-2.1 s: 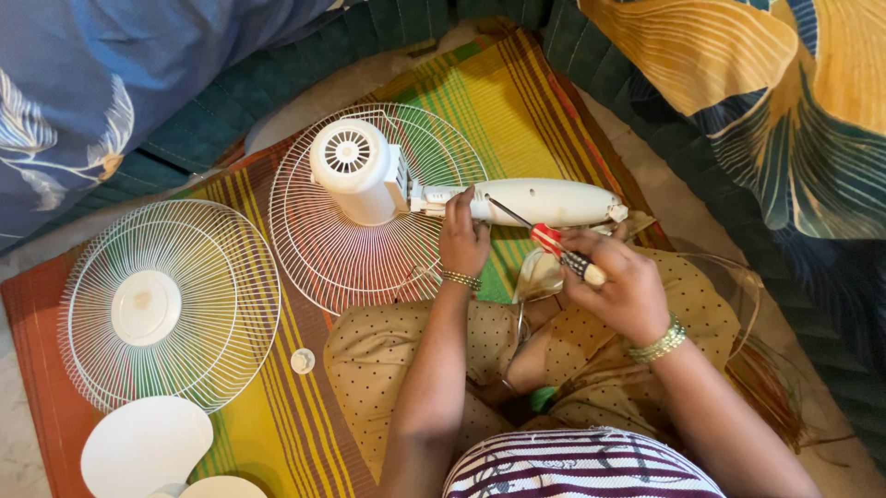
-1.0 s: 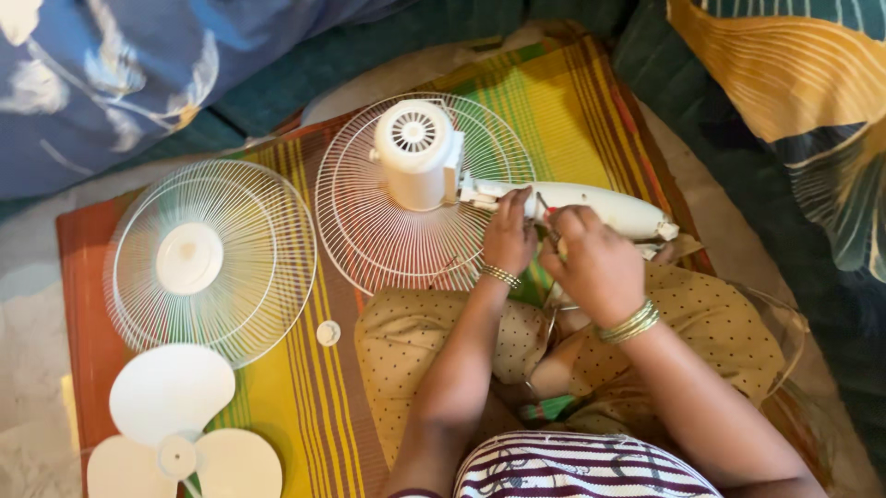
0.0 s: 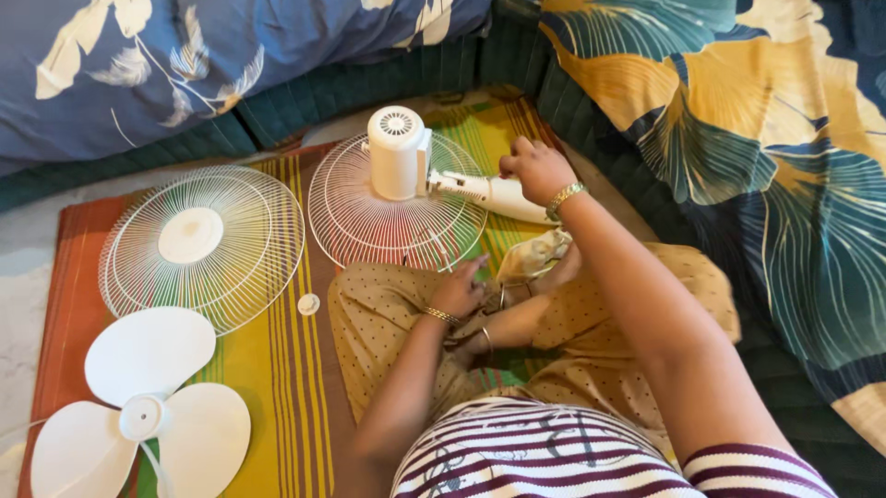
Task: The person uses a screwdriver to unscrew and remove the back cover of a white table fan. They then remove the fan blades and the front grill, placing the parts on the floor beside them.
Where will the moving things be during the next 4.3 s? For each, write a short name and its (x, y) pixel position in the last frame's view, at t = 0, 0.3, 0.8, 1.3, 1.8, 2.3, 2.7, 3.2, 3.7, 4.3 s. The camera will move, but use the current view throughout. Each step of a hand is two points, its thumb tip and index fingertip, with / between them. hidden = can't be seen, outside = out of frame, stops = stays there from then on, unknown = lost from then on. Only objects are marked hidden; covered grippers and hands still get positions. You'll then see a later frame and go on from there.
red-handled screwdriver: (512, 168) (513, 163) (514, 154) (522, 154) (506, 167) (489, 180) (475, 190) (475, 193) (475, 197) (472, 204)
left hand: (481, 286)/(485, 253) (477, 254)/(476, 223) (506, 179)/(505, 173) (491, 207)/(477, 172) (465, 208)/(465, 207) (484, 235)/(476, 197) (483, 222)/(487, 209) (477, 224)/(487, 217) (485, 218)/(474, 216) (484, 219)/(471, 216)
right hand: (520, 176)/(505, 177) (511, 164)/(508, 154) (531, 176)/(515, 158) (556, 160)/(533, 142) (536, 206)/(520, 187) (514, 216)/(501, 218) (468, 216)/(480, 180) (483, 230)/(480, 229) (458, 245)/(474, 208) (454, 247)/(448, 228)

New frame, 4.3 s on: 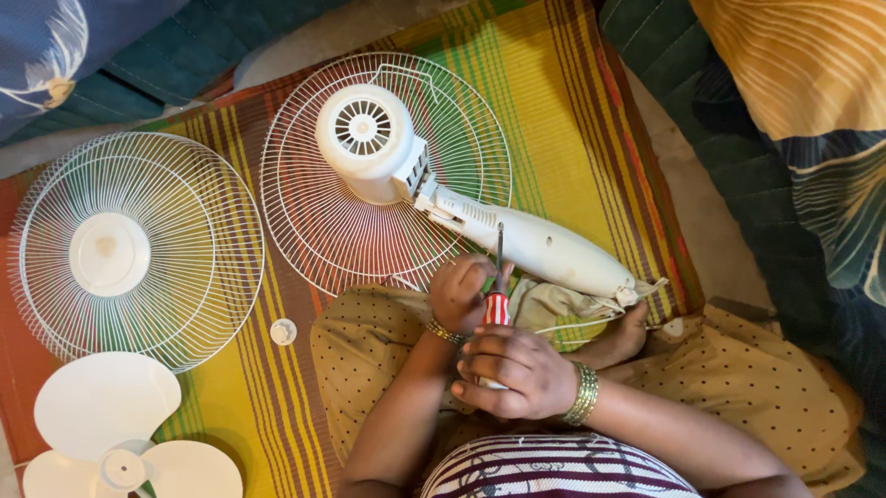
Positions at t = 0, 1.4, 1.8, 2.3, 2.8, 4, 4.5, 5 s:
red-handled screwdriver: (496, 307) (499, 304) (498, 306) (498, 317) (503, 307) (501, 283) (500, 271) (512, 260)
left hand: (512, 269)/(492, 271) (513, 271)/(492, 274) (496, 269)/(497, 240) (493, 266)/(489, 231) (497, 268)/(488, 228) (496, 266)/(488, 225) (500, 260)/(486, 221) (504, 246)/(489, 209)
right hand: (467, 388)/(457, 385) (473, 389)/(463, 376) (465, 390)/(466, 381) (475, 407)/(471, 398) (478, 391)/(476, 385) (472, 346)/(481, 342) (473, 313)/(493, 311) (536, 296)/(523, 262)

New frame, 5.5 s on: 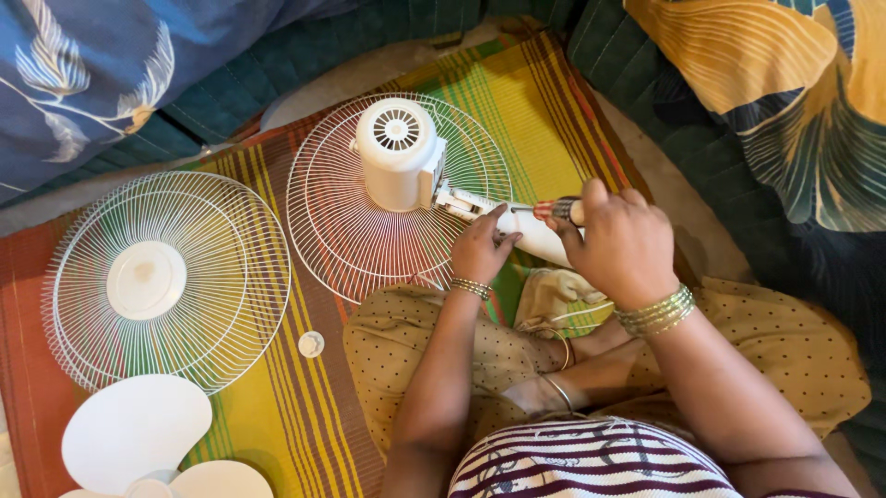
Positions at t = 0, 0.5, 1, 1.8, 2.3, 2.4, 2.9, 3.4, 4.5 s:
red-handled screwdriver: (547, 210) (547, 219) (561, 224) (553, 212) (551, 212) (550, 212) (549, 199) hidden (557, 211)
right hand: (555, 223)/(593, 215) (544, 230)/(565, 204) (567, 239)/(586, 219) (557, 226)/(576, 211) (548, 219)/(576, 213) (548, 218)/(576, 215) (551, 186)/(583, 193) (523, 212)/(545, 216) (542, 218)/(577, 208)

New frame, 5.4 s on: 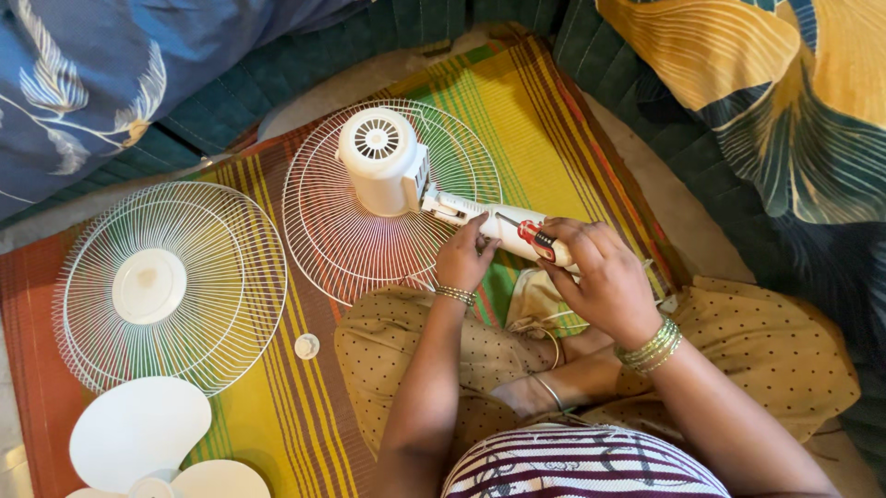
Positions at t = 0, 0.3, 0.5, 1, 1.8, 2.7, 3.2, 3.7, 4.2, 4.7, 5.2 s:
red-handled screwdriver: (530, 232) (527, 230) (525, 232) (516, 230) (503, 221) (521, 194) (497, 230) (506, 225) (521, 226) (528, 225) (535, 224)
left hand: (498, 242)/(486, 213) (499, 242)/(486, 214) (498, 242)/(486, 214) (499, 241)/(486, 213) (498, 241)/(487, 212) (507, 232)/(477, 200) (524, 238)/(518, 219) (530, 254)/(517, 213) (526, 223)/(511, 208) (512, 257)/(522, 199) (521, 247)/(518, 186)
right hand: (549, 266)/(552, 230) (541, 261)/(543, 229) (543, 265)/(544, 229) (529, 260)/(532, 229) (514, 240)/(512, 215) (499, 194)/(555, 200) (537, 246)/(509, 218) (521, 257)/(536, 227) (513, 240)/(554, 227) (555, 274)/(521, 243) (522, 247)/(555, 225)

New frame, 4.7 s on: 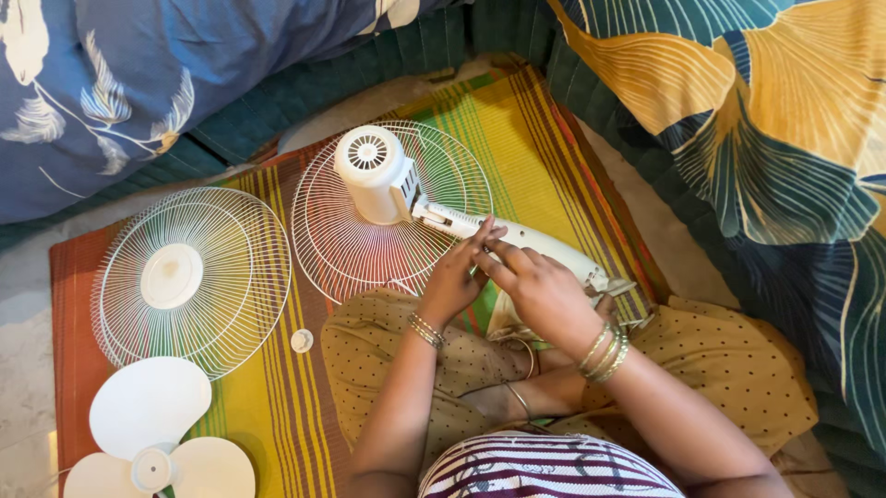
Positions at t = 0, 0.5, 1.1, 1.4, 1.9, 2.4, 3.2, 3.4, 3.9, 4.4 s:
red-handled screwdriver: (499, 238) (503, 237) (514, 230) (496, 241) (504, 233) (481, 237) (497, 237) (506, 242) (502, 244) (482, 241)
left hand: (488, 268)/(490, 213) (497, 260)/(492, 203) (512, 244)/(517, 213) (499, 255)/(528, 229) (490, 264)/(490, 224) (483, 234)/(488, 229) (489, 260)/(487, 217) (489, 263)/(476, 215) (491, 262)/(479, 220) (490, 260)/(478, 222)
right hand: (514, 283)/(481, 252) (489, 257)/(522, 240) (504, 243)/(546, 246) (518, 265)/(493, 239) (513, 233)/(569, 247) (513, 262)/(493, 245) (495, 251)/(528, 248) (506, 255)/(539, 255) (500, 259)/(530, 259) (492, 256)/(501, 250)

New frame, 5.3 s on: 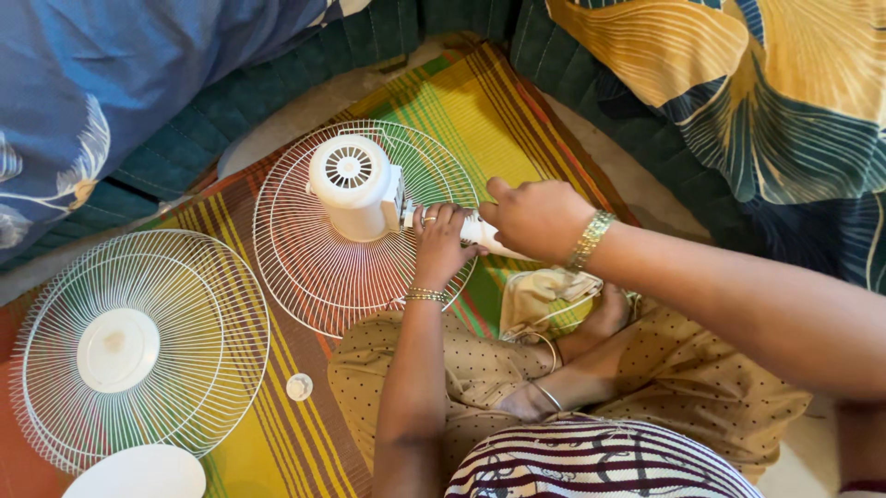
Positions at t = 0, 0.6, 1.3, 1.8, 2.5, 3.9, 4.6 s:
red-handled screwdriver: hidden hidden (501, 206) (501, 204) (502, 192) (512, 191) (508, 199)
left hand: (487, 253)/(469, 211) (504, 233)/(496, 202) (493, 216)/(490, 206) (480, 221)/(483, 213) (480, 215)/(481, 208) (506, 218)/(487, 193) (493, 209)/(489, 199)
right hand: (493, 245)/(500, 220) (474, 201)/(501, 184) (500, 188)/(544, 188) (516, 220)/(538, 195) (521, 204)/(549, 189) (530, 204)/(553, 183) (517, 193)/(557, 185)

